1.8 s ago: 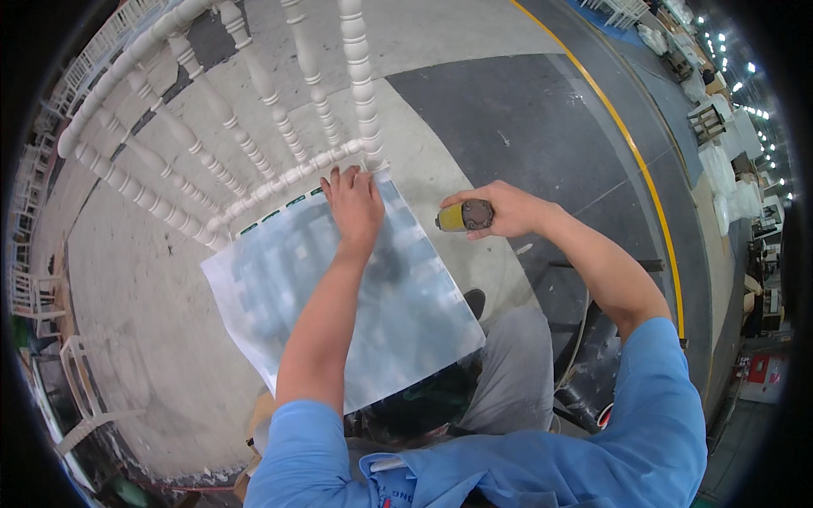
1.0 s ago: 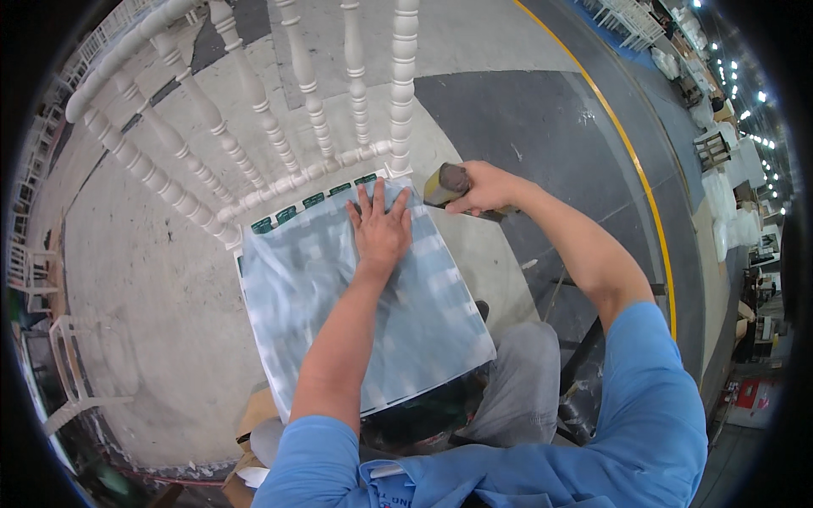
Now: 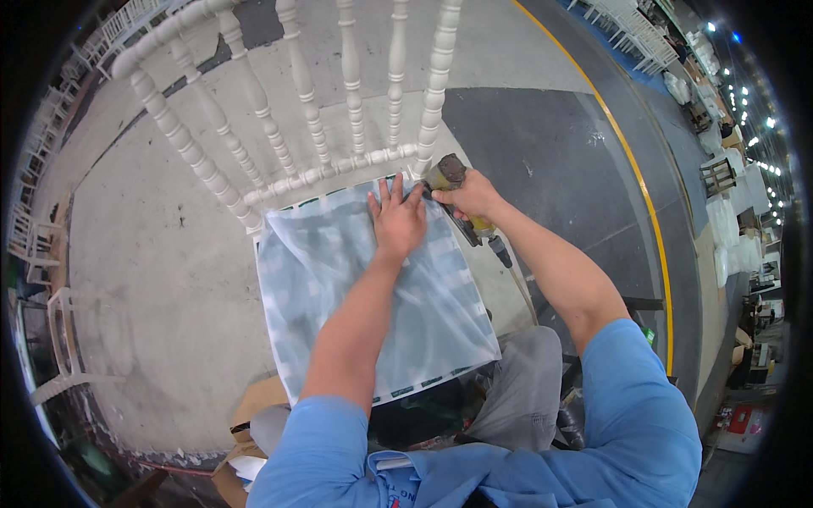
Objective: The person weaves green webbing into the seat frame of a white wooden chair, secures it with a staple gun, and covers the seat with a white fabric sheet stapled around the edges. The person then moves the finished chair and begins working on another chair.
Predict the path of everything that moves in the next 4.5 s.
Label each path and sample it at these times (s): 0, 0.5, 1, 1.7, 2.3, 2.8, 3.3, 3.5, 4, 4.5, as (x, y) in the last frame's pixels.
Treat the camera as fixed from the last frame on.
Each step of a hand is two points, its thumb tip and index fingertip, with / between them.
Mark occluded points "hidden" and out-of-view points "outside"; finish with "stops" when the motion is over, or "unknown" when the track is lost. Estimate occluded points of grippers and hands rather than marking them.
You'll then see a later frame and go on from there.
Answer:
white wooden spindle-back chair: (330, 174) (344, 161) (329, 155) (325, 145) stops
white fabric sheet: (381, 292) (378, 286) (379, 279) (389, 277) (373, 266) (378, 281) (376, 271) (377, 268) stops
yellow pneumatic staple gun: (456, 192) (608, 336) (602, 434) (592, 385) (537, 308) (534, 325) (530, 330) (512, 332) (488, 344) (455, 363)
left hand: (420, 203)/(419, 181) (294, 347)/(278, 344) (306, 343)/(300, 340) (332, 367)/(331, 368) (334, 380)/(334, 378) (327, 387)/(330, 382) (333, 382)/(334, 380) stops
right hand: (435, 196)/(445, 189) (594, 308)/(587, 291) (603, 416)/(603, 379) (580, 365)/(578, 347) (513, 295)/(518, 296) (514, 308)/(518, 307) (507, 312)/(512, 311) (487, 317)/(494, 316) (464, 334)/(471, 333) (430, 356)/(441, 350)

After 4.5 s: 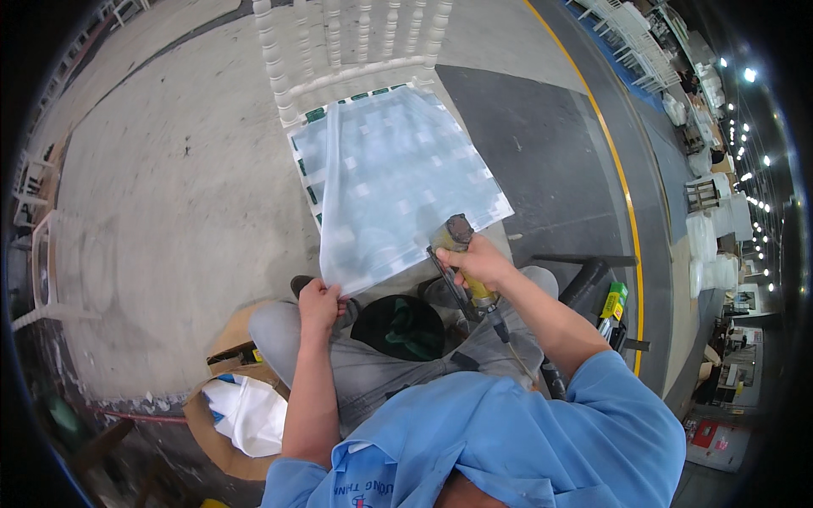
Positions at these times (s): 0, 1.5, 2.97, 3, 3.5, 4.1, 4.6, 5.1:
white wooden spindle-back chair: (354, 81) (354, 81) (297, 142) (294, 148) (290, 155) stops
white fabric sheet: (395, 182) (382, 183) (387, 172) (386, 173) (383, 168) (386, 165) (395, 166) (390, 174)
yellow pneumatic staple gun: (461, 255) (597, 272) (585, 334) stops
left hand: (338, 284)/(337, 287) (323, 283)/(323, 283) (366, 229)/(380, 234) (372, 229)/(385, 236) (386, 272)/(382, 282) (295, 232)/(302, 236) (309, 266)/(309, 260) (310, 242)/(310, 257)
right hand: (437, 252)/(444, 252) (584, 273)/(580, 267) (468, 176)/(458, 176) (467, 177)/(458, 177) (467, 233)/(470, 227) (468, 234)/(473, 224) (473, 229)/(475, 229) (471, 230)/(473, 231)

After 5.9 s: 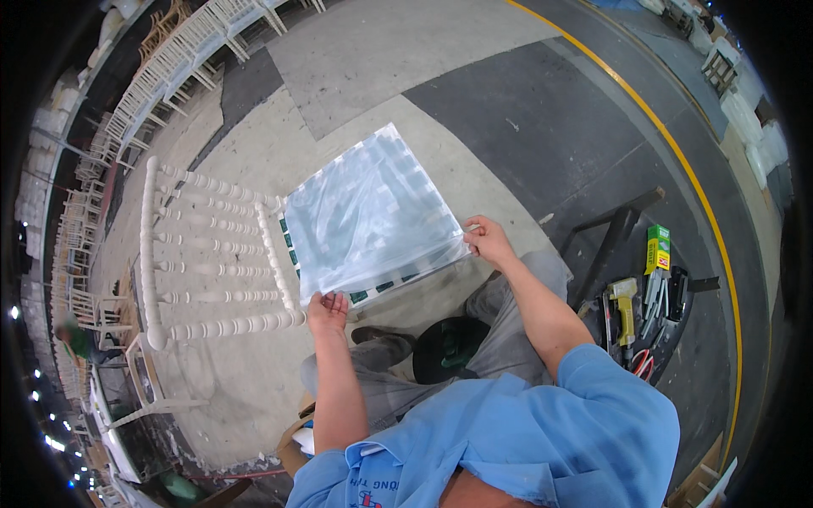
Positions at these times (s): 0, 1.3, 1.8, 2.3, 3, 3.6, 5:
yellow pneumatic staple gun: (621, 307) (621, 307) (621, 307) (621, 307) (621, 307) (621, 307) (529, 220)
left hand: (315, 289)/(325, 290) (312, 281)/(322, 279) (314, 287)/(325, 287) (326, 300)/(334, 297) (329, 301)/(335, 300) (448, 288)/(439, 266) (467, 283)/(468, 247)
right hand: (462, 237)/(460, 228) (453, 237)/(450, 231) (458, 233)/(454, 230) (464, 245)/(463, 242) (468, 249)/(466, 246) (474, 256)/(469, 252) (534, 248)/(521, 214)

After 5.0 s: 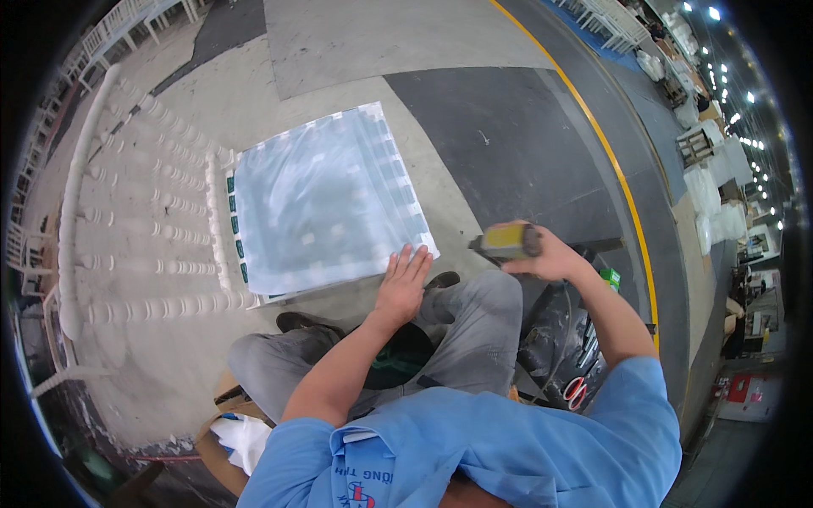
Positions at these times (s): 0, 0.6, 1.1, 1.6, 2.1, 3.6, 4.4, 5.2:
white wooden spindle-back chair: (218, 221) (218, 221) (218, 221) (218, 231) (251, 144) stops
yellow pneumatic staple gun: (508, 241) (454, 249) (494, 243) (549, 286) (534, 285) (335, 290) (360, 267) (305, 268)
left hand: (420, 289)/(430, 253) (421, 285)/(432, 254) (332, 282)/(330, 291) (274, 277)/(283, 274) (250, 237)/(264, 251) (329, 282)/(327, 286) (300, 257)/(301, 266) (302, 259)/(300, 264)
right hand: (508, 270)/(500, 234) (467, 259)/(438, 238) (489, 266)/(477, 222) (527, 308)/(532, 264) (512, 311)/(516, 259) (359, 294)/(322, 287) (385, 275)/(339, 257) (327, 274)/(294, 267)

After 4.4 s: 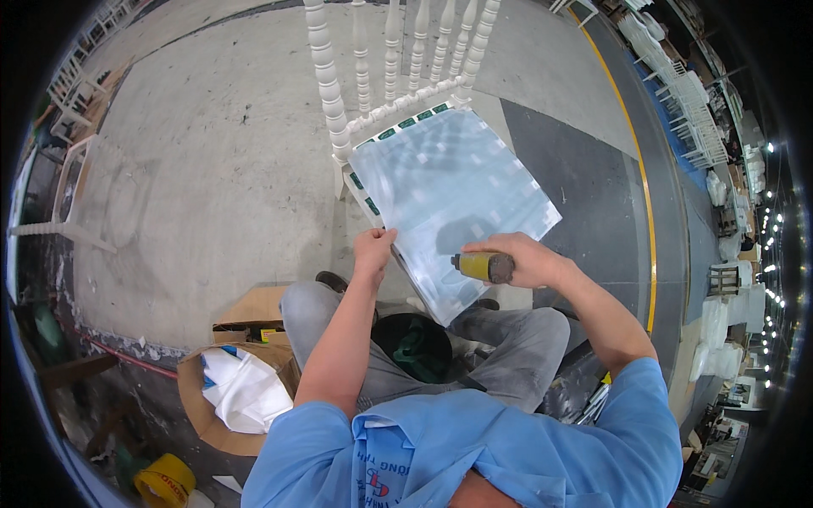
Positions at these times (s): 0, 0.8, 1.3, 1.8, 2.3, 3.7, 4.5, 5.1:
yellow pneumatic staple gun: (484, 267) (417, 243) (452, 253) (457, 234) (406, 207) (380, 176) (459, 181) (455, 191)
left hand: (398, 229)/(394, 238) (395, 231)/(390, 235) (390, 194)/(375, 203) (383, 199)/(375, 203) (382, 206)/(373, 210) (365, 182)/(358, 186) (361, 176)/(358, 182) (357, 175)/(354, 183)
right hand: (493, 282)/(463, 248) (430, 257)/(398, 236) (466, 266)/(430, 238) (463, 255)/(437, 218) (419, 228)/(388, 201) (395, 196)/(371, 177) (448, 183)/(444, 178) (385, 171)/(368, 165)

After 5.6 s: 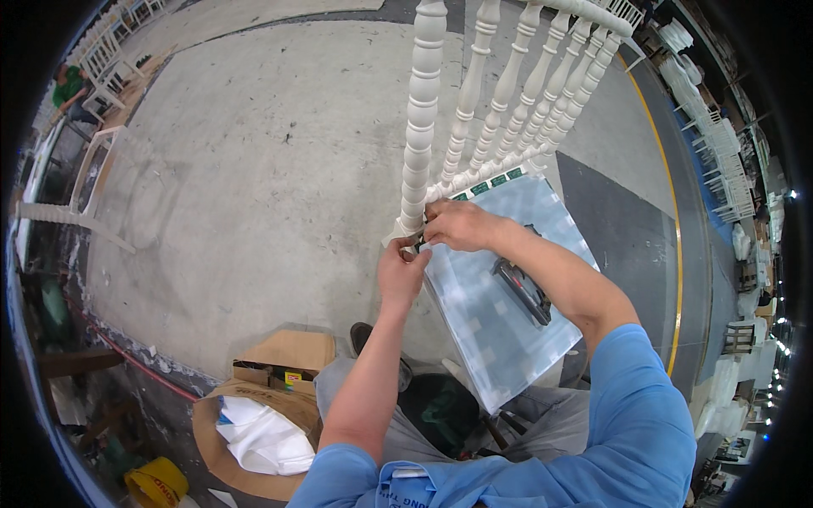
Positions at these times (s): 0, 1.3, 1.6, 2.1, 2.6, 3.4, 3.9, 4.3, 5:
white wooden spindle-back chair: (476, 178) (476, 178) (476, 178) (476, 178) (476, 178) (476, 178) (476, 178) (506, 171) (638, 248)
white fabric sheet: (506, 284) (509, 281) (511, 286) (508, 285) (506, 285) (526, 292) (526, 292) (557, 279) (577, 294)
yellow pneumatic staple gun: (523, 279) (526, 267) (513, 243) (442, 231) (457, 242) (623, 478) (589, 473) hidden hidden
left hand: (423, 249)/(415, 246) (413, 242)/(405, 246) (419, 242)/(415, 248) (416, 239)/(416, 247) (418, 240)/(415, 240) (436, 278)/(429, 284) (338, 135)/(308, 116) outside (765, 157)/(754, 159)
right hand: (433, 244)/(429, 238) (527, 274)/(532, 256) (503, 265)/(503, 239) (458, 257)/(432, 230) (465, 268)/(443, 227) (636, 470)/(627, 461) (612, 455)/(616, 454) (656, 322)/(654, 311) (772, 309)/(763, 291)

